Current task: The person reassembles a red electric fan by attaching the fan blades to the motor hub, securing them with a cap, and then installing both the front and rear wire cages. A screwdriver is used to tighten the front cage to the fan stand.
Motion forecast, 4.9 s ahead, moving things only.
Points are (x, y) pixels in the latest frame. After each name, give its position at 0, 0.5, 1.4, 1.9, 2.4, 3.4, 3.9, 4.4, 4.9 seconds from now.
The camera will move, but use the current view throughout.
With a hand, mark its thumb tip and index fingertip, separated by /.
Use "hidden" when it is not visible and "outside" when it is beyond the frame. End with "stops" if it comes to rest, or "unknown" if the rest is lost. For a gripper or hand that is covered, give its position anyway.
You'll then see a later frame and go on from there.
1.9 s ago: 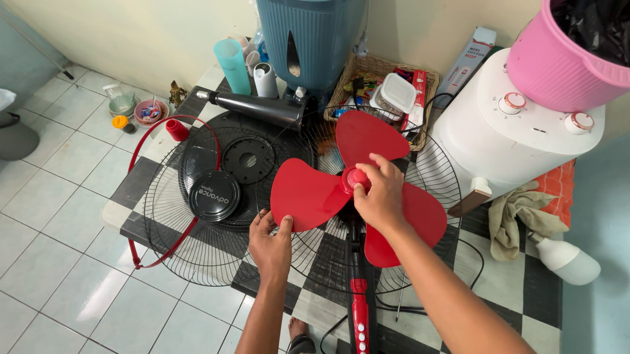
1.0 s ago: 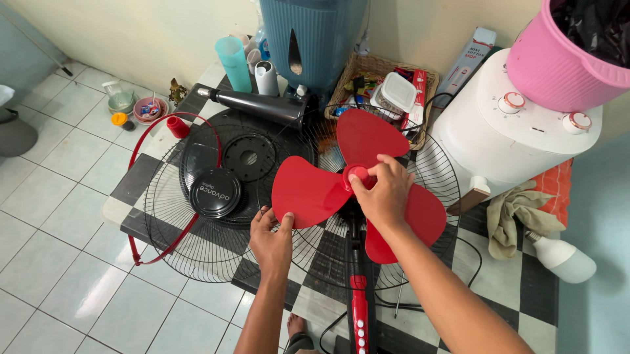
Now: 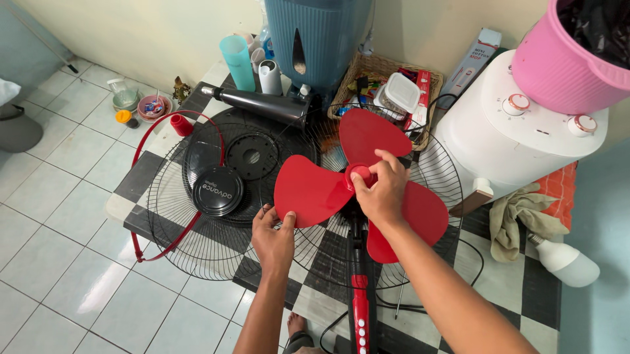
black wire front cage with logo disc: (219, 195) (219, 195) (219, 195) (219, 195) (219, 195) (237, 191) (245, 193) (244, 195) (254, 195)
red plastic rim ring: (177, 185) (177, 185) (177, 185) (177, 185) (177, 185) (177, 185) (184, 181) (171, 182) (164, 190)
left hand: (290, 212)/(284, 209) (291, 210)/(285, 207) (291, 211)/(285, 206) (290, 207)/(284, 204) (227, 272)/(222, 261) (182, 245)/(169, 250) (176, 250)/(182, 250) (146, 247)/(164, 239) (177, 235)/(180, 233)
right hand: (355, 176)/(369, 174) (353, 175)/(373, 165) (355, 177)/(372, 174) (353, 188)/(367, 157) (325, 293)/(352, 306) (309, 238)/(313, 236) (317, 236)/(316, 238) (318, 228)/(316, 231) (320, 232)/(320, 233)

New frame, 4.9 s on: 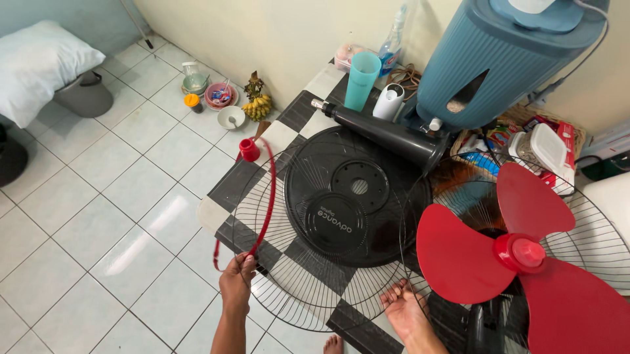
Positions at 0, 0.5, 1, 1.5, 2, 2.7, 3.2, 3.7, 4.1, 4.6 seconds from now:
black wire front cage with logo disc: (334, 225) (333, 229) (324, 234) (313, 244) (312, 255) (315, 259) (281, 283) (359, 297) (541, 287) (551, 261)
red plastic rim ring: (246, 205) (258, 192) (234, 180) (194, 208) (245, 198) (258, 223) (108, 200) (212, 179) (300, 208) (299, 217)
left hand: (251, 256)/(252, 253) (245, 245)/(247, 242) (215, 240)/(215, 238) (205, 260)/(206, 260) (258, 266)/(253, 263) (284, 280)/(281, 272) (161, 266)/(165, 257) (227, 247)/(222, 227) (368, 240)/(369, 219) (358, 247)/(368, 232)
right hand: (401, 282)/(402, 284) (395, 284)/(397, 284) (388, 283)/(389, 281) (380, 286)/(381, 284) (379, 288)/(381, 288) (381, 294)/(382, 290) (356, 306)/(358, 300) (422, 326)/(423, 315) (599, 353)/outside outside

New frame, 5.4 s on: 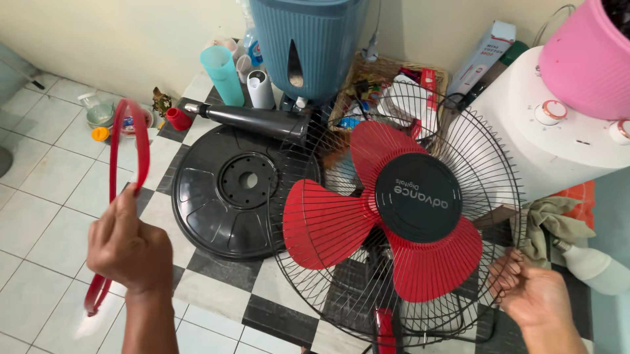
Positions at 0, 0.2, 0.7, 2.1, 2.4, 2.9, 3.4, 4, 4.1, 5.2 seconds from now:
black wire front cage with logo disc: (415, 200) (409, 200) (414, 199) (420, 205) (421, 206) (422, 208) (410, 209) (390, 212) stops
red plastic rim ring: (118, 202) (165, 214) (139, 254) (213, 200) (193, 198) (214, 224) (213, 234) stops
left hand: (130, 218)/(138, 191) (204, 235)/(213, 206) (123, 259)/(129, 246) (271, 230)/(272, 212) (246, 215)/(246, 199) (280, 231)/(286, 226) (270, 234)/(273, 221) (285, 243)/(276, 237) (286, 244)/(277, 239) (288, 241)/(273, 235)
right hand: (515, 252)/(512, 255) (512, 255)/(511, 258) (520, 256)/(519, 257) (524, 269)/(520, 267) (526, 273)/(521, 268) (523, 269)/(521, 266) (518, 258)/(516, 260) (506, 233)/(496, 231) (505, 232)/(496, 231) (495, 227)/(497, 228)

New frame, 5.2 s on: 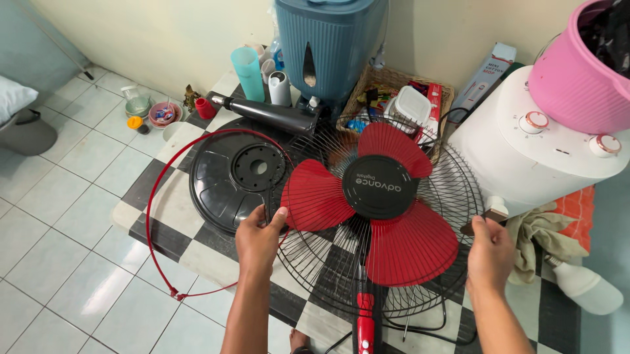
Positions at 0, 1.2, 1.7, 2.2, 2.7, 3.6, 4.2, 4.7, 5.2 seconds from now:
black wire front cage with logo disc: (378, 191) outside outside outside outside (493, 353) (501, 353) stops
screwdriver with black and red handle: hidden (425, 279) (425, 279) (425, 279) (402, 262) (461, 304) (481, 331) outside (471, 332)
left hand: (285, 209)/(273, 205) outside/(444, 324) outside/(413, 334) (426, 349)/(408, 325) (407, 273)/(392, 263) (456, 304)/(450, 301) (475, 332)/(470, 324) outside/(504, 352) (292, 309)/(289, 317)
right hand: (478, 219)/(481, 222) outside outside outside outside outside outside (516, 348)/(494, 334) (501, 318)/(481, 314)

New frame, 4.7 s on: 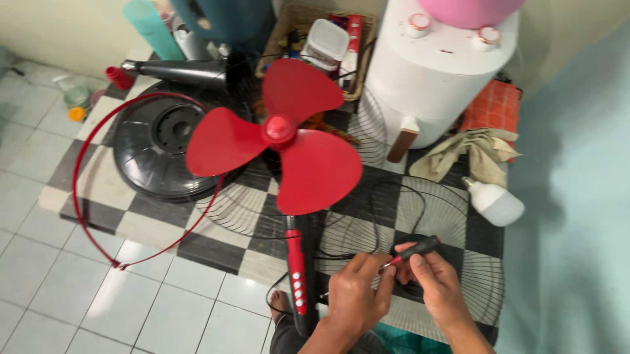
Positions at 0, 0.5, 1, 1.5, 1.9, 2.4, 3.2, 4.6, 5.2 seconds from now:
red plastic rim ring: (150, 179) (150, 179) (164, 178) (98, 158) outside (138, 76) (280, 154) stops
screwdriver with black and red handle: (396, 261) (364, 249) (292, 247) (263, 253) (145, 255) (223, 235) (379, 218) (383, 214) (386, 213)
left hand: (390, 268)/(387, 259) (208, 260)/(206, 269) (119, 243)/(114, 256) (16, 236)/(40, 237) outside (36, 234)/(66, 233) (180, 213)/(175, 206) (183, 208)/(180, 208) (183, 204)/(184, 207)
right hand: (413, 257)/(399, 249) (393, 231)/(378, 232) (306, 223)/(296, 228) (260, 236)/(266, 252) (141, 258)/(155, 267) (245, 195)/(238, 192) (381, 187)/(380, 187) (387, 182)/(384, 185) (386, 179)/(385, 186)

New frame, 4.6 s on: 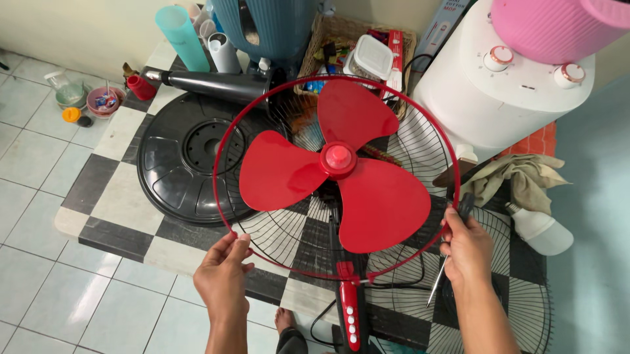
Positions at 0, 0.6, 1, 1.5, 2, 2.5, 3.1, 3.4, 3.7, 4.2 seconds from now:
screwdriver with black and red handle: (450, 244) (454, 243) (454, 238) (456, 233) (457, 231) stops
left hand: (244, 236)/(237, 235) (245, 233)/(241, 234) (245, 229)/(241, 230) (238, 220)/(238, 225) (236, 214)/(234, 216) stops
right hand: (449, 210)/(446, 213) (449, 207)/(448, 214) (447, 206)/(447, 207) (448, 200)/(448, 201) (450, 199)/(450, 202) (450, 198)/(451, 200) (449, 197)/(450, 199) stops

